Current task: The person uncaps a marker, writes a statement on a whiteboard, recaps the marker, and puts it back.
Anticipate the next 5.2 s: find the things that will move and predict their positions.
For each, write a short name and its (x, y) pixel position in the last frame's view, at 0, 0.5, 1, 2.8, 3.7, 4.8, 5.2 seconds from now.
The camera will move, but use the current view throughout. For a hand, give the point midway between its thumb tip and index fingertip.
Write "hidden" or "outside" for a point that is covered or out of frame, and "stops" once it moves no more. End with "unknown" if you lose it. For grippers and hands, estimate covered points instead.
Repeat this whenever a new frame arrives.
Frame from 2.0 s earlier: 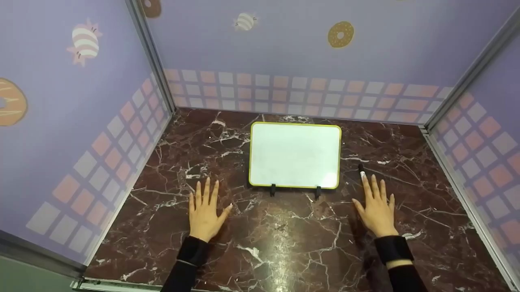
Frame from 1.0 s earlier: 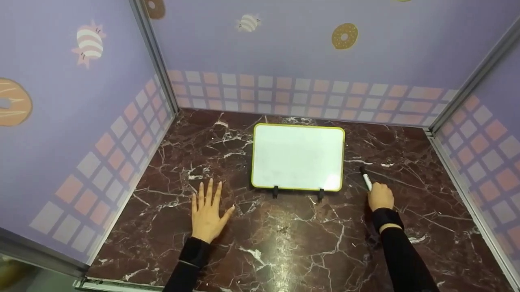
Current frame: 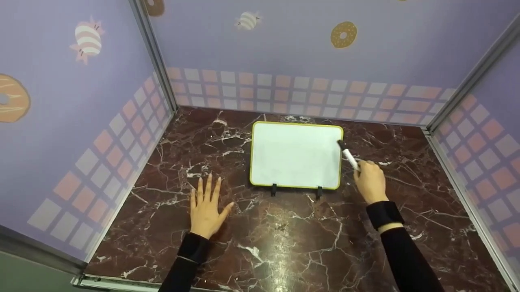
white whiteboard marker: (350, 158) (302, 176) (283, 193) (331, 170) stops
black marker cap: (341, 144) (286, 174) (265, 195) (222, 185) (218, 172) hidden hidden
left hand: (224, 187) (231, 183) (261, 192) (221, 187) (218, 169) (221, 176) (224, 172)
right hand: (354, 165) (312, 176) (292, 187) (332, 165) (332, 168) (338, 170) (337, 170)

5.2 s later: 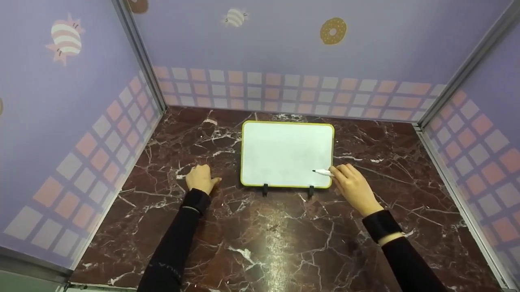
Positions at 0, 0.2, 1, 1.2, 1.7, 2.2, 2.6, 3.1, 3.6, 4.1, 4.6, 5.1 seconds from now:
white whiteboard marker: (324, 172) (324, 171) (289, 178) (286, 180) (284, 182) (290, 173) (293, 172) (296, 171) (295, 171) (303, 168) (305, 166) (294, 156)
left hand: (214, 173) (226, 160) (281, 176) (280, 178) (278, 179) (274, 175) (277, 174) (278, 174) (278, 172) (247, 143) (239, 150) (241, 152)
right hand: (328, 169) (326, 168) (290, 174) (286, 176) (283, 176) (301, 160) (292, 166) (291, 165) (293, 163) (301, 160) (303, 159) (290, 150)

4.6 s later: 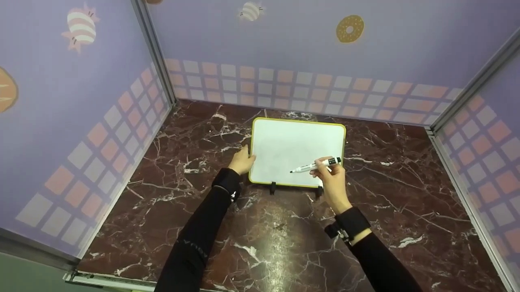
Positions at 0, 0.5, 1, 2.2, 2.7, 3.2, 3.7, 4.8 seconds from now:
white whiteboard marker: (315, 166) (305, 155) (281, 151) (278, 158) (280, 154) (280, 154) (285, 152) (284, 160)
right hand: (314, 158) (301, 149) (274, 146) (270, 154) (272, 150) (272, 150) (278, 147) (277, 155)

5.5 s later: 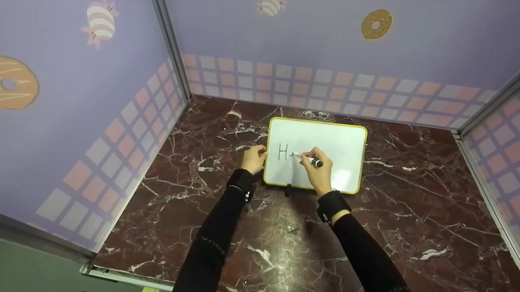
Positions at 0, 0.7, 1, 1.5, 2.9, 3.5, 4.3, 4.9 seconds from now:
white whiteboard marker: (308, 159) (308, 163) (311, 160) (313, 153) (317, 153) (318, 164) (322, 160) (325, 163)
right hand: (299, 153) (299, 157) (303, 154) (304, 147) (308, 147) (309, 158) (315, 155) (317, 156)

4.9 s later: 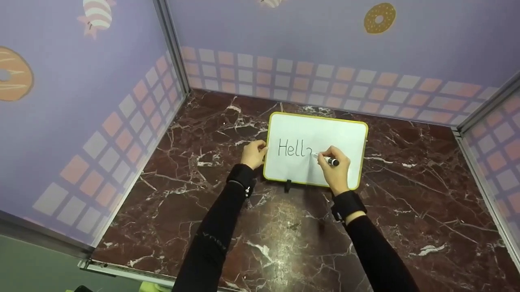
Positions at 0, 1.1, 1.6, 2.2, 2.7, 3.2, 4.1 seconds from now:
white whiteboard marker: (326, 159) (335, 156) (334, 156) (340, 155) (343, 161) (343, 156) (348, 161)
right hand: (318, 152) (328, 150) (327, 151) (331, 150) (334, 155) (336, 149) (341, 155)

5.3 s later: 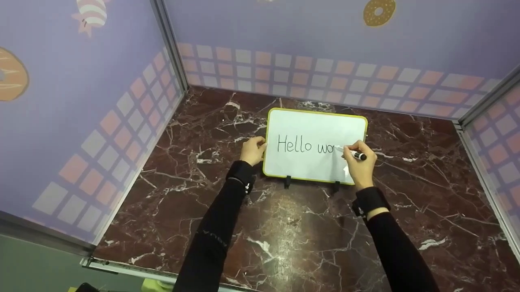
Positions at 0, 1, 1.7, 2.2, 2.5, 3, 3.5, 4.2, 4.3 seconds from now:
white whiteboard marker: (351, 152) (356, 151) (356, 152) (359, 158) (364, 157) (364, 155) (364, 158) (366, 151) (366, 151)
right hand: (344, 146) (349, 144) (349, 145) (352, 152) (358, 152) (358, 149) (357, 152) (357, 143) (358, 143)

